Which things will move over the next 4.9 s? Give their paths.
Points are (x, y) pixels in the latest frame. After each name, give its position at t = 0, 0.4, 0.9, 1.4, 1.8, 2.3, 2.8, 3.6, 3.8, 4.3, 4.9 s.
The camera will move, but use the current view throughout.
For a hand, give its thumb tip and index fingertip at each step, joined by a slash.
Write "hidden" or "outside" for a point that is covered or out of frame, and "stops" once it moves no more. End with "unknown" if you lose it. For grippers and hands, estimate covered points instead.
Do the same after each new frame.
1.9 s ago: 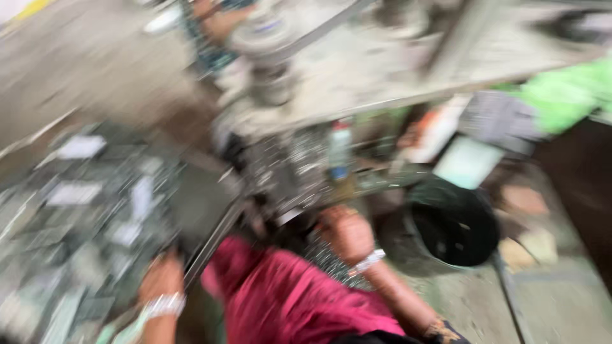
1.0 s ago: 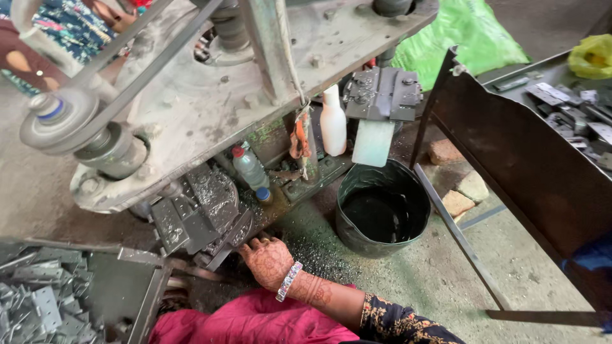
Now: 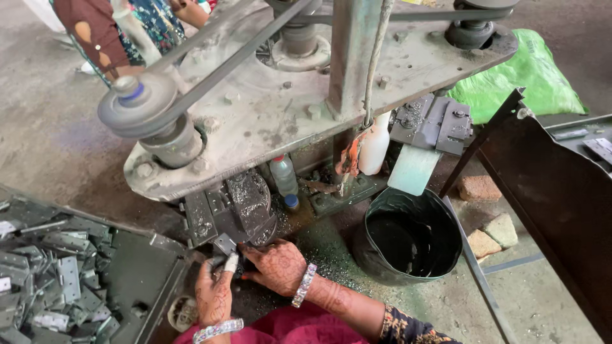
steel butt hinge: (226, 247) (240, 255) (232, 224) (221, 213) (220, 209) (214, 196) (213, 192) (228, 224) (228, 221) (222, 208) (217, 200)
bent metal lever handle: hidden hidden (277, 256) (289, 260) (293, 259) (297, 271) (296, 270) (278, 258) (281, 259) (292, 260) (295, 270)
left hand: (230, 262)/(225, 259) (235, 261)/(233, 256) (232, 228)/(219, 216) (242, 228)/(233, 220) (241, 222)/(233, 213) (232, 216)/(226, 204) (228, 209)/(224, 195) (245, 234)/(237, 229) (249, 231)/(232, 221) (238, 221)/(231, 212) (236, 219)/(232, 210)
right hand: (244, 279)/(241, 243) (256, 268)/(251, 246) (287, 270)/(290, 252) (294, 277)/(301, 264) (297, 279)/(311, 272) (298, 279)/(308, 269) (298, 282)/(308, 272) (282, 267)/(286, 247) (284, 269)/(290, 247) (296, 277)/(308, 269) (297, 279)/(306, 272)

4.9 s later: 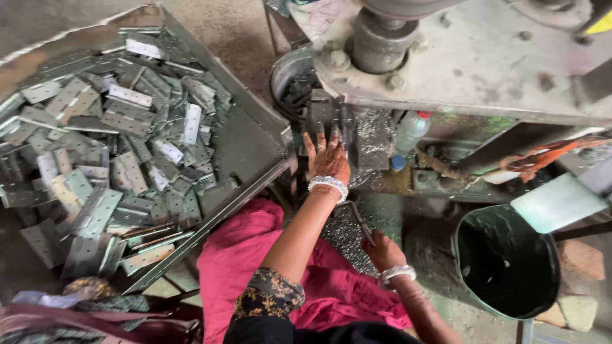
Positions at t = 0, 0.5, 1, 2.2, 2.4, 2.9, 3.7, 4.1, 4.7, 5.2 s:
steel butt hinge: hidden hidden hidden (331, 152) (337, 159) (338, 148) (341, 130) (339, 122) (336, 163) (338, 156)
bent metal lever handle: (363, 227) (367, 228) (362, 206) (362, 211) (362, 209) (362, 218) (365, 216) (364, 216) (365, 207) (362, 204)
left hand: (345, 153)/(341, 142) (340, 157)/(338, 141) (192, 160)/(154, 150) (328, 164)/(322, 146) (343, 178)/(337, 168) (350, 164)/(337, 147) (338, 151)/(338, 135) (340, 143)/(338, 132) (340, 174)/(340, 163) (348, 174)/(335, 158)
right hand: (363, 236)/(372, 235) (363, 239)/(373, 229) (375, 211)/(380, 198) (369, 219)/(378, 204) (364, 221)/(377, 206) (359, 235)/(372, 227) (364, 236)/(376, 229) (363, 235)/(376, 226) (370, 208)/(380, 190) (366, 213)/(380, 196)

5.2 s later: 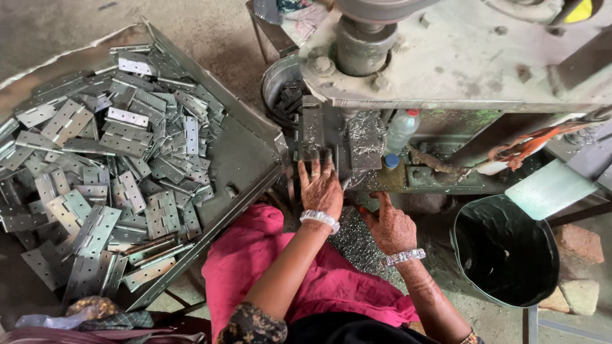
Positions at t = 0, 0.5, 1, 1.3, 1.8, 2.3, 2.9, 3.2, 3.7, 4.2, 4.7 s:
steel butt hinge: (332, 158) (335, 143) (334, 127) (331, 125) (333, 119) (333, 117) (333, 119) (333, 119) (333, 119) (333, 119) hidden
steel butt hinge: hidden hidden hidden hidden hidden hidden hidden (172, 190) (249, 167) (334, 157) (334, 148)
bent metal lever handle: (360, 203) (363, 224) (363, 213) (365, 220) (367, 211) (369, 225) (366, 210) (364, 209) (359, 211) (362, 212) (364, 226)
left hand: (343, 174)/(329, 160) (342, 162)/(334, 151) (340, 149)/(333, 142) (337, 151)/(331, 139) (328, 148)/(327, 128) (334, 149)/(327, 137) (195, 184)/(191, 179) (193, 200)/(182, 186) (247, 176)/(254, 160) (347, 174)/(340, 166) (343, 165)/(339, 164)
right hand: (363, 211)/(376, 194) (361, 236)/(373, 232) (362, 232)/(376, 224) (359, 236)/(373, 229) (365, 225)/(380, 216) (366, 237)/(376, 231) (365, 220)/(377, 211) (363, 222)/(375, 211) (363, 226)/(376, 212) (371, 228)/(380, 216) (368, 234)/(380, 233)

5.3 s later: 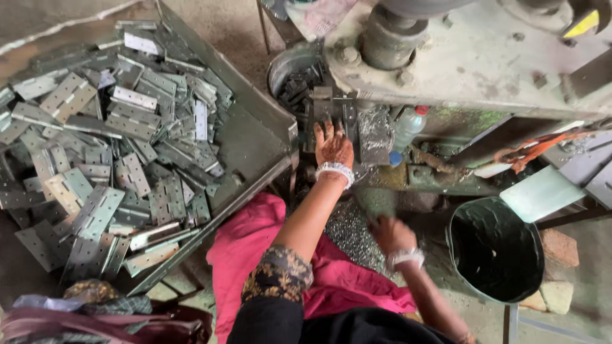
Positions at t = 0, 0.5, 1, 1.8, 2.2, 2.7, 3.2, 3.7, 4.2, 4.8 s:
steel butt hinge: (341, 122) (342, 113) (353, 145) (344, 139) (344, 132) (341, 122) (343, 113) (343, 113) (343, 113) hidden
steel butt hinge: hidden hidden hidden hidden hidden hidden hidden (261, 153) (343, 145) (341, 138)
bent metal lever handle: (368, 216) (367, 222) (367, 207) (366, 223) (364, 221) (366, 216) (369, 214) (368, 209) (365, 203) (368, 212)
left hand: (343, 147)/(340, 138) (344, 136)/(342, 121) (355, 156)/(353, 146) (350, 156)/(340, 141) (351, 147)/(342, 138) (344, 147)/(340, 130) (316, 168)/(312, 160) (263, 163)/(263, 167) (353, 164)/(343, 157) (346, 163)/(339, 149)
right hand: (367, 228)/(380, 227) (365, 232)/(376, 230) (368, 217)/(380, 211) (361, 227)/(372, 228) (362, 226)/(373, 226) (363, 227)/(374, 221) (366, 225)/(379, 223) (366, 221)/(380, 218) (362, 214)/(381, 208) (365, 226)/(375, 224)

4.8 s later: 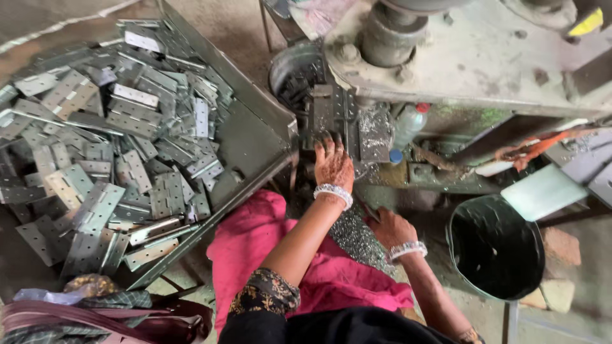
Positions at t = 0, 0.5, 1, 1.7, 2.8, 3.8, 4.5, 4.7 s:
steel butt hinge: (342, 136) (343, 124) (340, 117) (336, 160) (343, 137) (341, 110) stops
left hand: (347, 160)/(340, 146) (347, 148)/(343, 140) (344, 142)/(342, 128) (344, 173)/(346, 159) (348, 152)/(341, 140) (345, 141)/(341, 128) (217, 159)/(213, 154) (226, 157)/(209, 143)
right hand: (366, 224)/(376, 222) (363, 223)/(376, 222) (364, 224)/(375, 221) (362, 214)/(373, 205) (364, 226)/(374, 224) stops

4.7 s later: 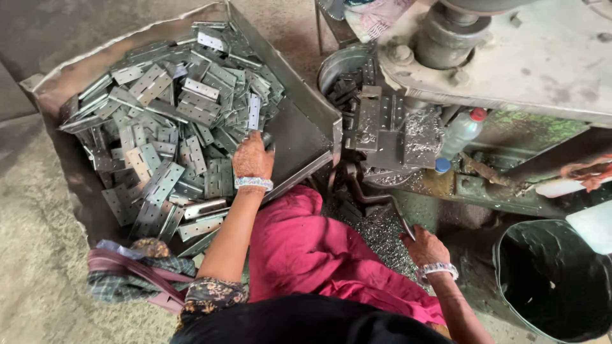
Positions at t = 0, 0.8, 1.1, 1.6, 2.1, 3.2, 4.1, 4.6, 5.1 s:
steel butt hinge: hidden (273, 136) (324, 150) (387, 152) (388, 135) (388, 119) (388, 151) (387, 142) (390, 133)
bent metal lever handle: (405, 225) (401, 225) (402, 229) (406, 214) (409, 219) (405, 227) (404, 207) (407, 226) (410, 216)
left hand: (273, 151)/(259, 137) (275, 140)/(266, 132) (313, 154)/(313, 144) (388, 171)/(384, 168) (391, 155)/(389, 146) (391, 144)/(387, 127) (391, 173)/(388, 162) (389, 165)/(386, 152) (391, 158)/(387, 147)
right hand: (400, 235)/(413, 235) (397, 238)/(410, 237) (397, 239)/(408, 238) (402, 223)/(422, 223) (402, 231)/(416, 232) (402, 237)/(416, 235) (403, 222)/(420, 213) (404, 233)/(418, 231) (405, 232)/(419, 232)

